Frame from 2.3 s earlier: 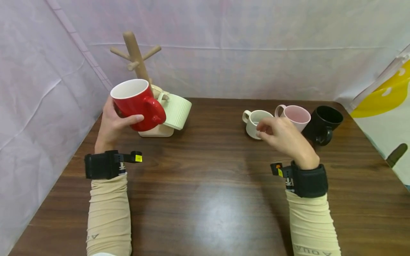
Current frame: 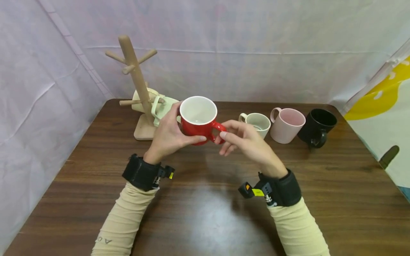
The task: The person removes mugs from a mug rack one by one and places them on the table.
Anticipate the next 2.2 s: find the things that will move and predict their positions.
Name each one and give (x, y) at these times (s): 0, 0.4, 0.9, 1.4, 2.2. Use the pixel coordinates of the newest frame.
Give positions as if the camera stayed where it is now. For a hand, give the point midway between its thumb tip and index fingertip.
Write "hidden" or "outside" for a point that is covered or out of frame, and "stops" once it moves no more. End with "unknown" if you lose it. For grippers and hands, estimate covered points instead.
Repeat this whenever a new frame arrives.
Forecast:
red mug: (199, 121) (200, 121) (202, 119) (213, 112) (238, 100)
left hand: (196, 120) (197, 121) (198, 119) (192, 115) (190, 127)
right hand: (217, 134) (219, 134) (223, 130) (234, 123) (257, 112)

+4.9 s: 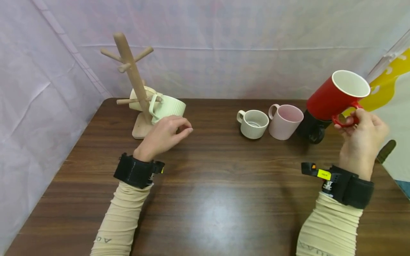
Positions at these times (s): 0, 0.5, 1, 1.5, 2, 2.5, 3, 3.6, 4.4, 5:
red mug: (337, 95) (343, 115) (338, 137) (333, 150) (329, 150) stops
right hand: (348, 110) (362, 127) (360, 149) (352, 158) (348, 159) (348, 161) (347, 162) (377, 153) (322, 120) (296, 116)

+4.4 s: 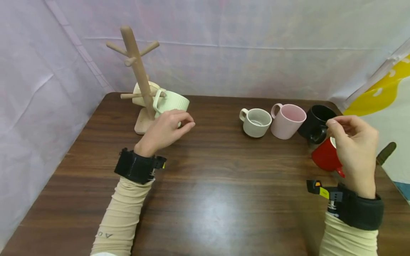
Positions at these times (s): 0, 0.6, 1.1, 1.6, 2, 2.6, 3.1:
left hand: (192, 125) (192, 125) (189, 122) (183, 117) (157, 98) (158, 103) (160, 102)
right hand: (326, 121) (301, 116) (288, 120) (286, 121) stops

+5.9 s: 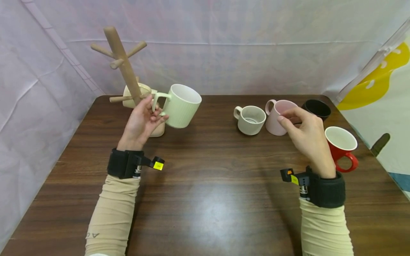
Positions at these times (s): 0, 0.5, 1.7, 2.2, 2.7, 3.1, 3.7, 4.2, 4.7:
pale green ribbed mug: (183, 106) (189, 107) (207, 108) (216, 114) (231, 125) (233, 127) (236, 130) (238, 130) (248, 127)
left hand: (152, 101) (154, 103) (167, 105) (177, 112) (191, 120) (194, 123) (197, 125) (199, 125) (200, 116)
right hand: (278, 117) (277, 117) (264, 115) (253, 119) (244, 125) (241, 125) (240, 124) (244, 122) (254, 118)

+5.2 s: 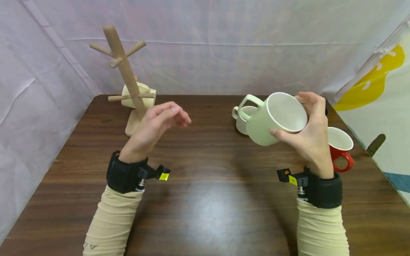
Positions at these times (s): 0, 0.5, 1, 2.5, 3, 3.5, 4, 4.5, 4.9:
pale green ribbed mug: (275, 119) (284, 118) (292, 118) (293, 132) (291, 134) (290, 136) (288, 138) (289, 140) (288, 142)
right hand: (282, 112) (290, 111) (298, 111) (296, 123) (293, 126) (291, 128) (289, 130) (292, 132) (291, 134)

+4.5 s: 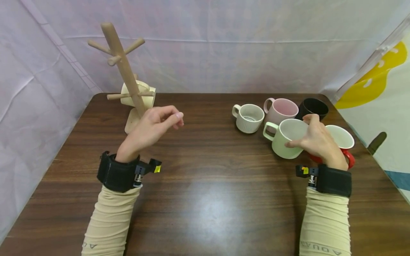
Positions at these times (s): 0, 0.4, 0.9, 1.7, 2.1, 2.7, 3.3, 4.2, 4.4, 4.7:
pale green ribbed mug: (290, 139) (289, 140) (283, 145) stops
left hand: (180, 119) (182, 120) (182, 121) (178, 119) (177, 122) (169, 130) (162, 128) (135, 115) (132, 112) (127, 105)
right hand: (292, 130) (292, 132) (296, 118) (276, 123) (271, 126) (267, 128) stops

